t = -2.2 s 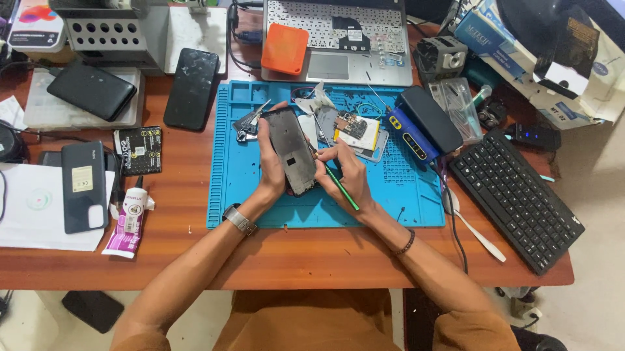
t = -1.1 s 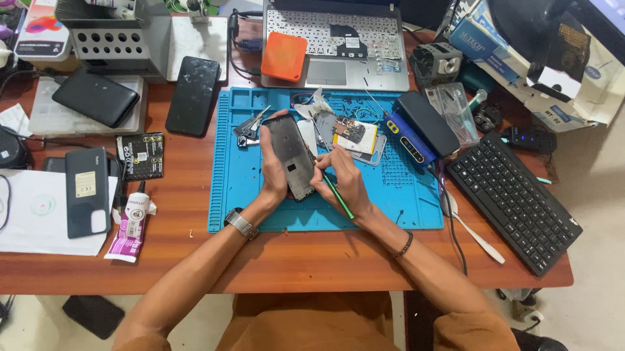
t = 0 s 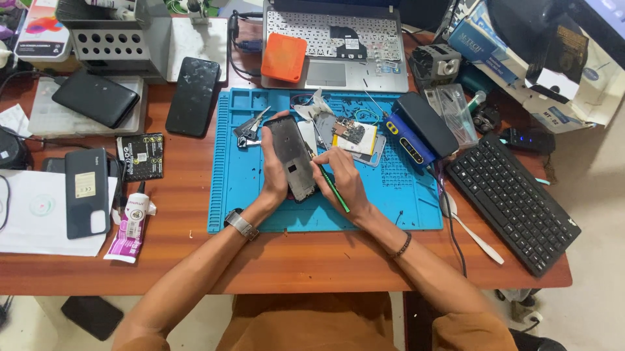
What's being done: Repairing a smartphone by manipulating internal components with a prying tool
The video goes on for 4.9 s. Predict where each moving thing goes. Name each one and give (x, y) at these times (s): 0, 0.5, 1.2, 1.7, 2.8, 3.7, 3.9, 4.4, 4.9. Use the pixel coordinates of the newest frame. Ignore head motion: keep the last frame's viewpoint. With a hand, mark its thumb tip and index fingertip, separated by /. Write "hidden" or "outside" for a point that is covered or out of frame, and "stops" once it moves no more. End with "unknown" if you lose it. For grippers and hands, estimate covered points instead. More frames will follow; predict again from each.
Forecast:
gray smartphone frame: (292, 158) (292, 158) (295, 160) (293, 159) (295, 160) (297, 155) (297, 152) (316, 140) (315, 141)
green-handled prying tool: (329, 184) (333, 192) (329, 183) (331, 189) (330, 189) (337, 184) (335, 182) (344, 178) (344, 178)
left hand: (268, 129)/(275, 113) (263, 131)/(301, 127) (266, 131)/(292, 113) (264, 132)/(288, 111) (265, 133)/(289, 113) (261, 136)/(279, 109) (266, 138)/(278, 110) (217, 323)/(206, 182) (264, 122)/(265, 88)
right hand: (312, 166)/(314, 164) (315, 172)/(319, 171) (314, 163)/(317, 163) (314, 167)/(317, 166) (314, 166)/(316, 166) (305, 177)/(322, 170) (299, 187)/(325, 171) (313, 174)/(339, 165) (313, 173)/(339, 165)

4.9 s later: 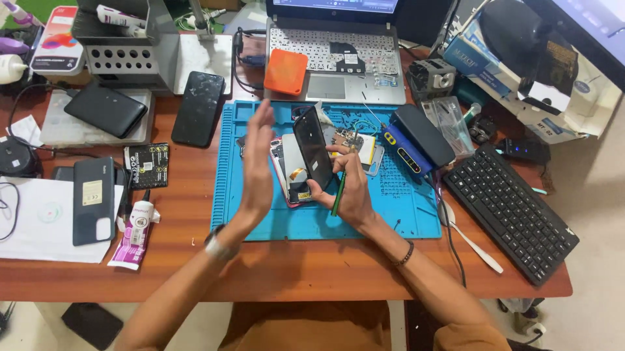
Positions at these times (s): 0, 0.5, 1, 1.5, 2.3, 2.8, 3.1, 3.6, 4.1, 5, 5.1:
gray smartphone frame: (312, 149) (299, 157) (290, 160) (294, 166) stops
green-handled prying tool: (341, 184) (337, 188) (332, 191) (330, 192) stops
left hand: (263, 130)/(265, 99) (276, 113)/(294, 106) (253, 122)/(300, 126) (259, 127)/(306, 131) (255, 130)/(302, 133) (255, 130)/(302, 133) (255, 129)/(300, 132) (256, 127)/(302, 132) (254, 129)/(300, 132) (257, 134)/(298, 131) (256, 134)/(297, 131)
right hand: (311, 180)/(336, 172) (309, 179)/(325, 175) (320, 174)/(318, 163) (316, 173)/(315, 172) stops

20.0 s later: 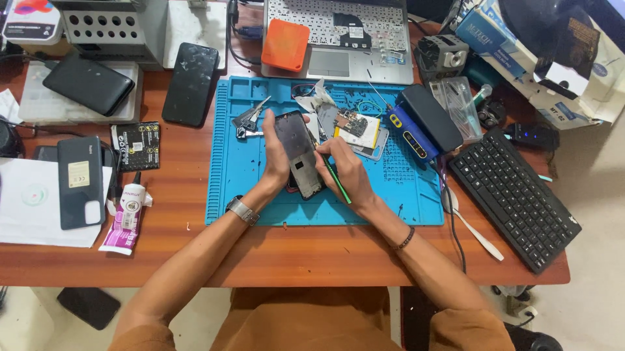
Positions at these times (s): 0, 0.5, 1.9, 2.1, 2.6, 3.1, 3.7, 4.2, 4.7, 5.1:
right hand: (315, 155)/(318, 153) (315, 156)/(319, 155) (320, 160)/(323, 160) (318, 161)/(321, 160) (316, 155)/(319, 153) (321, 161)/(323, 166) (318, 162)/(323, 164) (316, 156)/(319, 156) (317, 153)/(317, 152) (317, 157)/(320, 158)

